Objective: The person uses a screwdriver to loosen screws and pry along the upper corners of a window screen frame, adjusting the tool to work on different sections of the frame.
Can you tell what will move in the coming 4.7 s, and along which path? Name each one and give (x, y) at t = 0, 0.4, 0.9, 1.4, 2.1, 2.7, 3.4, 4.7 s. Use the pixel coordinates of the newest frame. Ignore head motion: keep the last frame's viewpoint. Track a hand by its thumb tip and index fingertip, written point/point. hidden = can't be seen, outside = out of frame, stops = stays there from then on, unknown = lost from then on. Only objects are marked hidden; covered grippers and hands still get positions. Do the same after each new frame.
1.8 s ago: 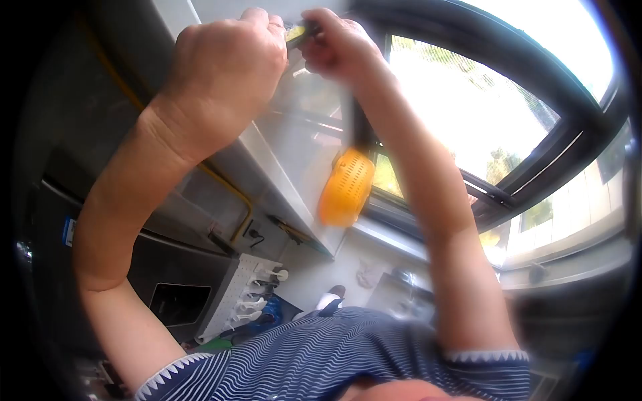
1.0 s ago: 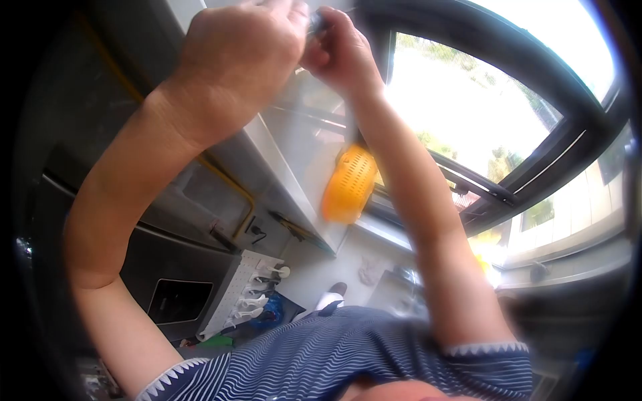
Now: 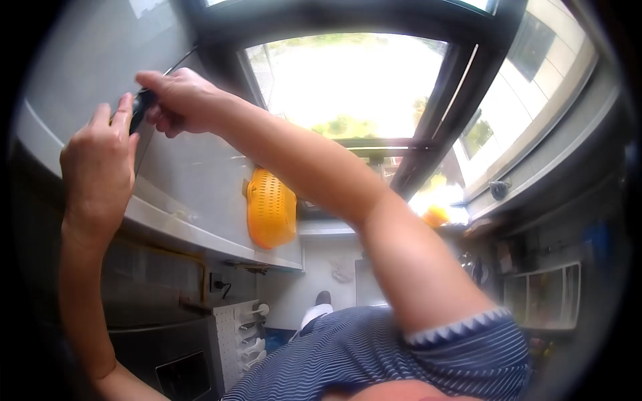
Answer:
left hand: (125, 136)/(126, 96) (136, 145)/(144, 110) (138, 138)/(134, 114) (135, 145)/(128, 109) (134, 143)/(135, 112) (133, 145)/(131, 119) (132, 142)/(127, 106) (131, 141)/(142, 108)
right hand: (141, 78)/(149, 109) (148, 88)/(154, 109) (145, 86)/(157, 113) (153, 79)/(159, 107) (154, 78)/(160, 104) (139, 92)/(153, 115) (148, 83)/(161, 111) (146, 81)/(157, 113)

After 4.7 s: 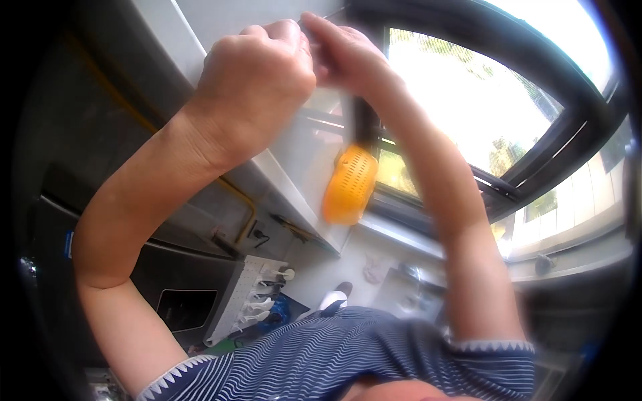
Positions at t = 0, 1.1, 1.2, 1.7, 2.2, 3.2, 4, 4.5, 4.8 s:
dark green and yellow screwdriver: (306, 34) (308, 22) (307, 25) (296, 22) (300, 16) (305, 20) (306, 15) (300, 25) (304, 19)
left hand: (274, 60)/(300, 34) (274, 47)/(292, 17) (274, 40)/(293, 11) (256, 50)/(261, 23) (264, 37)/(281, 16) (277, 43)/(294, 17) (281, 32)/(303, 10) (277, 50)/(297, 22) (265, 36)/(282, 9)
right hand: (308, 11)/(307, 47) (306, 15)/(311, 45) (295, 9)/(302, 37) (298, 9)/(294, 34) (299, 2)/(298, 30) (302, 10)/(301, 36) (305, 4)/(299, 30) (295, 14)/(304, 39) (304, 7)/(300, 32)

